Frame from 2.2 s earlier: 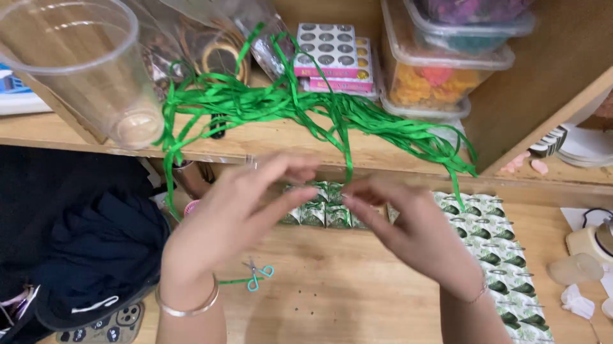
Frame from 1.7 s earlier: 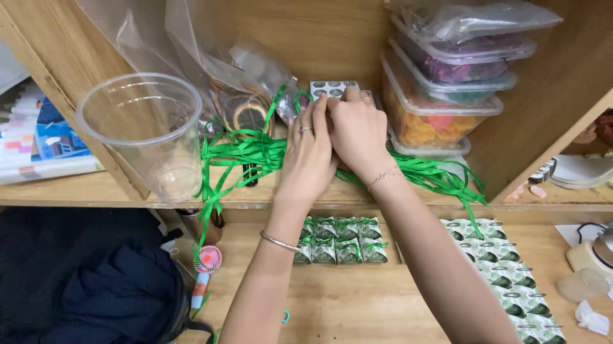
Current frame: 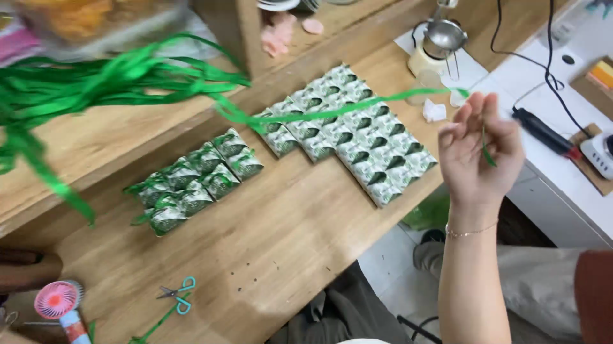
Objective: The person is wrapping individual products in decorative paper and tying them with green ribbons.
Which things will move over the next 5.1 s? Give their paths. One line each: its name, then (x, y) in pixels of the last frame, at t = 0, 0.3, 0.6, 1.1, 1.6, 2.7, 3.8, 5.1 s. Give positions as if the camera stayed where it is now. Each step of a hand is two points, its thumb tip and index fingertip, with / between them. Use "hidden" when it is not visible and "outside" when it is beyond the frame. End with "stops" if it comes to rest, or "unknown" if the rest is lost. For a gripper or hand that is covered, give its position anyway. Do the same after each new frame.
leaf-patterned paper gift box: (385, 191) (385, 191) (385, 191) (395, 194) (380, 223) (310, 237) (307, 252) (296, 250)
green ribbon strand: (383, 99) (434, 217) (486, 227) (520, 157) (422, 190) (306, 223) (325, 220) (304, 241)
right hand: (492, 127)/(491, 107) (484, 249)/(484, 238) (543, 219)/(523, 214) (471, 171)/(465, 170) (447, 188)/(443, 186) (321, 240)/(321, 238) (450, 131)/(461, 119) (337, 200)/(327, 201)

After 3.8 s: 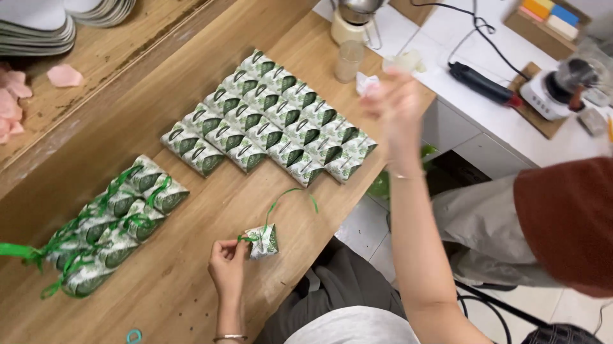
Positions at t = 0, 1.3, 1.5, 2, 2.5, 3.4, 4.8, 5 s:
leaf-patterned paper gift box: (262, 241) (253, 240) (253, 240) (253, 240) (253, 240) (253, 232) (239, 245) (239, 245)
green ribbon strand: (271, 208) (248, 238) (242, 243) (230, 235) (234, 250) (240, 241) stops
left hand: (240, 240)/(236, 243) (209, 254)/(211, 254) (208, 251)/(210, 249) (231, 244)/(232, 239) (233, 253)/(234, 245) (234, 238)/(239, 240) (189, 303)/(191, 302) (206, 288)/(157, 312)
right hand: (369, 100)/(380, 83) (278, 186)/(269, 189) (270, 189)/(261, 190) (241, 231)/(237, 232) (240, 253)/(240, 255) (258, 231)/(258, 233) (283, 196)/(290, 194) (285, 186)/(292, 157)

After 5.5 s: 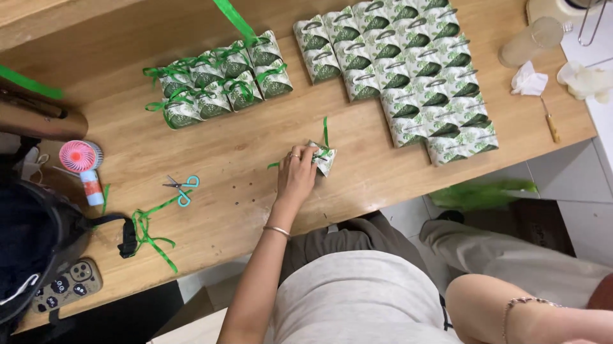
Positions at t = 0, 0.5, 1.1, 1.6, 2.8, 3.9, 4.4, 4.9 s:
leaf-patterned paper gift box: (321, 159) (314, 158) (317, 162) (324, 163) (333, 173) stops
green ribbon strand: (325, 148) (317, 148) (323, 156) (321, 158) (321, 157) (318, 172) (327, 166) (327, 165)
left hand: (316, 167)/(314, 150) (309, 158)/(306, 146) (311, 160)/(309, 156) (311, 159)/(310, 158) (320, 159)/(321, 153) (323, 166)/(319, 160) (328, 164)/(321, 160) (328, 168)/(330, 163)

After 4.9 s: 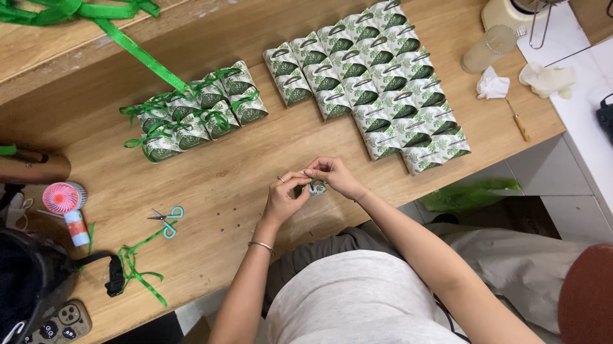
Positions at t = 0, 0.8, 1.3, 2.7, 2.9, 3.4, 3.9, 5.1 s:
leaf-patterned paper gift box: (315, 186) (309, 182) (307, 180) (306, 185) (306, 185) (306, 180) (313, 176) (289, 211)
green ribbon strand: (306, 182) (312, 182) (309, 179) (305, 180) (304, 181) (306, 173) (314, 170) (286, 203)
left hand: (307, 185)/(308, 180) (306, 182)/(302, 178) (307, 183)/(301, 176) (319, 197)/(305, 203) (321, 197)/(305, 202) (305, 215)/(290, 195) (307, 172)/(310, 171) (280, 210)/(277, 207)
right hand: (309, 171)/(307, 173) (312, 174)/(312, 180) (309, 170)/(310, 174) (298, 163)/(300, 160) (296, 162)/(299, 160) (319, 179)/(324, 173) (322, 171)/(325, 170) (334, 222)/(329, 207)

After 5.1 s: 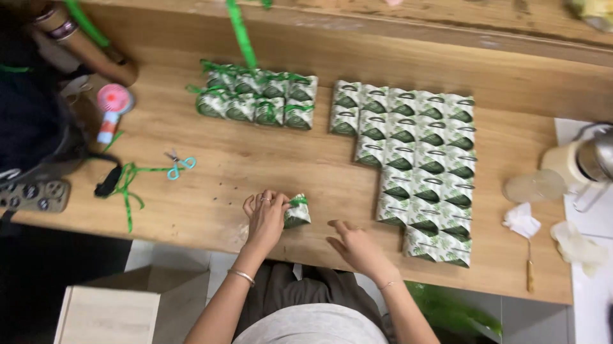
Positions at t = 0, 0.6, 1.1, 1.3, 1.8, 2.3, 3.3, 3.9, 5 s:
leaf-patterned paper gift box: (296, 210) (199, 133) (218, 131) stops
leaf-patterned paper gift box: (394, 209) (394, 209) (394, 209) (394, 209) (394, 209) (394, 209) (394, 209) (415, 213) (383, 230)
green ribbon strand: (297, 202) (196, 126) (209, 125) stops
green ribbon strand: (240, 33) (240, 33) (240, 33) (240, 33) (240, 33) (319, 31) (408, 311) (372, 246) (353, 218)
left hand: (287, 206)/(287, 202) (195, 127)/(196, 124) (235, 198)/(237, 175) (224, 235)/(228, 227) (4, 30)/outside outside (111, 126)/(106, 93) (386, 224)/(394, 208) (363, 217)/(359, 217)
right hand: (327, 243)/(329, 228) (311, 238)/(318, 225) (262, 229)/(270, 216) (240, 235)/(248, 220) (166, 61)/(154, 43) (208, 43)/(206, 25) (455, 315)/(450, 307) (408, 242)/(404, 246) (374, 233)/(370, 224)

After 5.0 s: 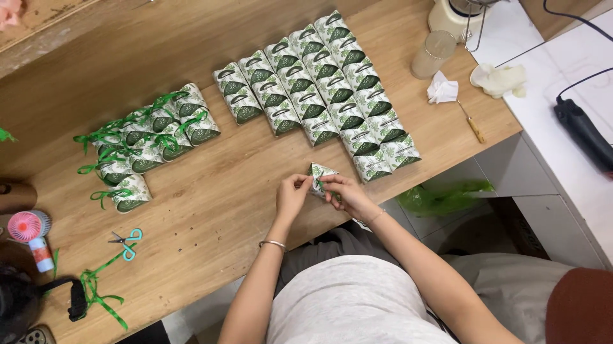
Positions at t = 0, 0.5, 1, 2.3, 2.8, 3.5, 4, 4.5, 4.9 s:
green ribbon strand: (319, 183) (321, 187) (322, 182) (319, 165) (315, 167) (309, 166) (311, 169) (319, 176) (314, 176)
left hand: (311, 178)/(310, 181) (317, 181)/(315, 186) (292, 170)/(294, 174) (311, 168)/(314, 160) (320, 170)/(321, 159) (311, 176)/(305, 160) (305, 172)/(294, 161) (285, 172)/(280, 170) (241, 167)/(234, 168)
right hand: (327, 186)/(320, 180) (325, 190)/(320, 183) (347, 192)/(344, 188) (336, 165)/(326, 169) (326, 179)/(326, 177) (323, 177)/(313, 168) (333, 175)/(337, 167) (372, 175)/(371, 185) (383, 183)/(388, 187)

